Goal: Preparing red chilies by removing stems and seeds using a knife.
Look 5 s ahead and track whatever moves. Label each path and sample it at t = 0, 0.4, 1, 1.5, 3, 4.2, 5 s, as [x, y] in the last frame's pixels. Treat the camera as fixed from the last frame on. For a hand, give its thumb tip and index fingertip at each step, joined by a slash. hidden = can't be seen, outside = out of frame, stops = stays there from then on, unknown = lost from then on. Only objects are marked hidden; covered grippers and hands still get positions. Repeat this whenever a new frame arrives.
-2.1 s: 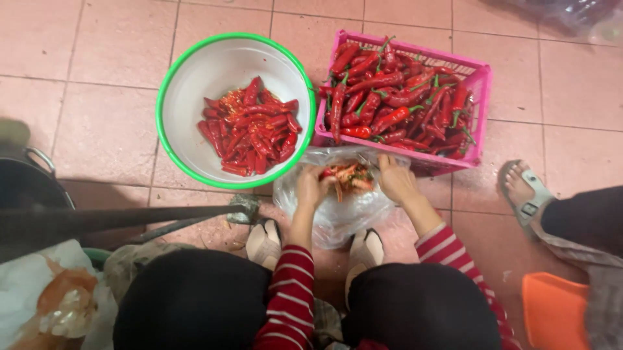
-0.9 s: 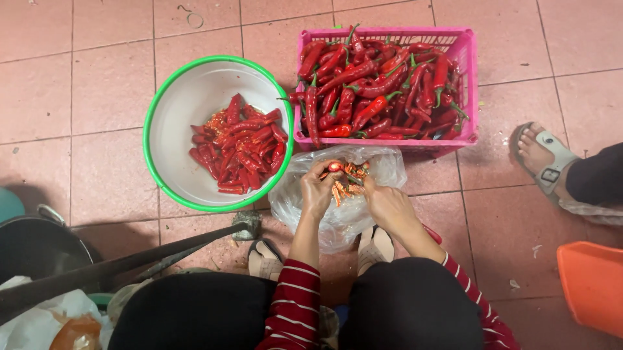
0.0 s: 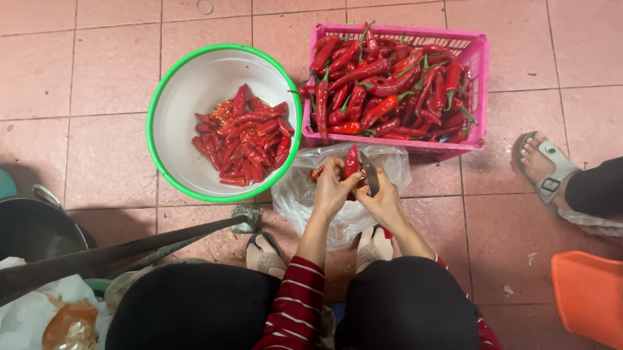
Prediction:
red-handled knife: [377, 192] [374, 190] [377, 197] [405, 197] [397, 204] [381, 181] [392, 124]
red chili pepper: [351, 167] [356, 172] [354, 184] [352, 180] [345, 174] [318, 154] [254, 141]
left hand: [359, 173]/[346, 166] [354, 173]/[348, 164] [346, 188]/[353, 169] [343, 177]/[356, 166] [338, 173]/[343, 159] [314, 151]/[302, 138] [309, 146]/[289, 135]
right hand: [356, 189]/[364, 165] [359, 184]/[362, 170] [368, 182]/[361, 178] [377, 188]/[382, 185] [368, 196]/[374, 194] [357, 180]/[361, 173] [366, 113]/[382, 100]

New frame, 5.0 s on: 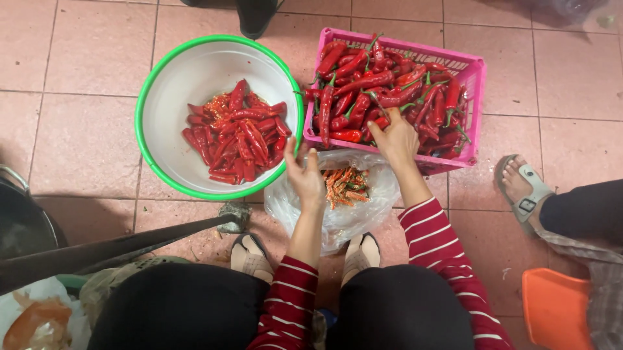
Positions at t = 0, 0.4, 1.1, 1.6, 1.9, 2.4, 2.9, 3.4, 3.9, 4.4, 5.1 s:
red-handled knife: [395, 136] [383, 194] [388, 190] [384, 195] [370, 197] [365, 195] [387, 216] [375, 210] [378, 195] [372, 197] [382, 206]
red chili pepper: [377, 125] [356, 177] [357, 187] [347, 175] [342, 177] [348, 178] [338, 170] [339, 160] [355, 182] [350, 177] [343, 186]
left hand: [313, 150]/[293, 137] [362, 173]/[367, 171] [362, 196]/[365, 178] [352, 182]/[351, 170] [349, 180]/[346, 170] [354, 181]/[347, 175] [344, 175]/[341, 165] [342, 164]/[336, 152] [356, 182]/[352, 171] [349, 183]/[342, 166] [340, 176]/[334, 164]
right hand: [371, 122]/[387, 112] [360, 193]/[368, 174] [370, 181]/[368, 180] [368, 177]/[370, 184] [362, 192]/[367, 177] [358, 191]/[363, 185] [363, 195]/[371, 193] [362, 206]/[368, 205] [360, 186]/[361, 177] [355, 190]/[358, 179] [366, 190]/[367, 173]

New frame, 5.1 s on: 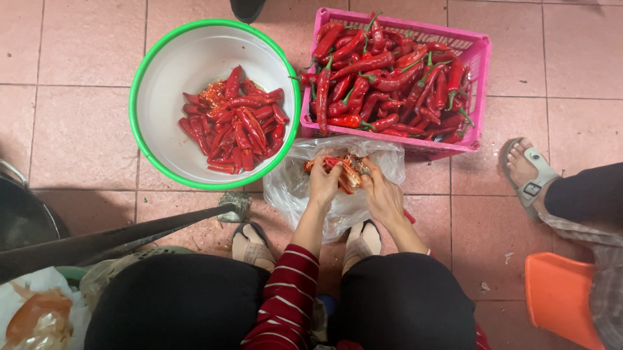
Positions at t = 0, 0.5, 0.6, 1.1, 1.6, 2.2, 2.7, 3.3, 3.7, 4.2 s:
red-handled knife: [383, 192] [383, 198] [380, 200] [365, 197] [364, 199] [367, 195] [369, 198] [398, 146] [407, 139] [398, 173]
red chili pepper: [343, 173] [337, 170] [337, 171] [336, 170] [335, 174] [339, 174] [346, 173] [248, 142] [233, 167] [233, 167]
red chili pepper: [345, 122] [345, 122] [345, 122] [345, 122] [345, 122] [345, 122] [345, 122] [345, 122] [365, 124] [367, 170]
left hand: [340, 163]/[333, 151] [333, 157]/[331, 156] [331, 159]/[329, 157] [326, 160]/[324, 163] [326, 162]/[325, 163] [329, 164]/[326, 165] [333, 165]/[330, 164] [269, 140]/[236, 142] [339, 149]/[333, 132] [369, 177]/[368, 163]
right hand: [366, 177]/[367, 160] [355, 187]/[353, 164] [353, 187]/[350, 165] [351, 185]/[350, 168] [352, 185]/[348, 170] [352, 183]/[350, 164] [368, 171]/[363, 161] [379, 135]/[384, 126] [387, 131]/[394, 128] [376, 167]/[378, 160]

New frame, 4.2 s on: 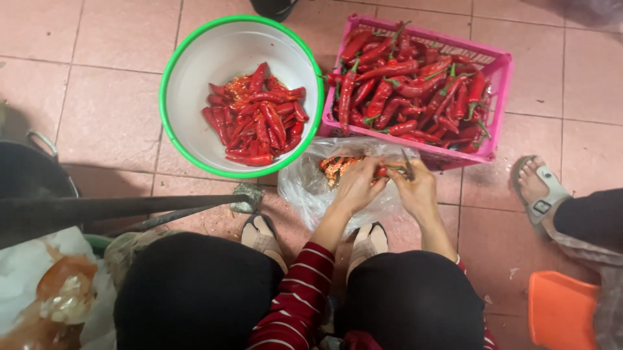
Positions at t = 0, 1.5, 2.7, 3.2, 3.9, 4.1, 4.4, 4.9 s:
red-handled knife: [412, 178] [404, 205] [393, 190] [391, 205] [413, 200] [407, 202] stops
red chili pepper: [382, 172] [354, 163] [375, 162] [363, 181] [359, 179] [359, 172] [361, 165] [352, 159]
left hand: [383, 180]/[383, 166] [358, 168]/[359, 160] [371, 164]/[370, 154] [359, 165]/[360, 153] [363, 166]/[365, 163] [358, 164]/[361, 158] [357, 157]/[361, 151] [348, 152]/[350, 146]
right hand: [390, 171]/[393, 164] [379, 186]/[388, 185] [379, 178]/[380, 176] [378, 182]/[377, 181] [380, 184]/[390, 183] [376, 192]/[387, 191] [380, 191]/[388, 190] [388, 198]/[388, 195]

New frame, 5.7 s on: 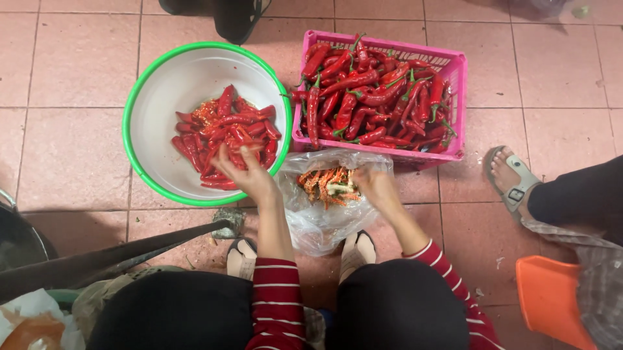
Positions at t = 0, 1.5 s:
red chili pepper: [235, 158] [200, 176]
red chili pepper: [380, 97] [339, 177]
left hand: [246, 148]/[231, 143] [346, 186]/[344, 174]

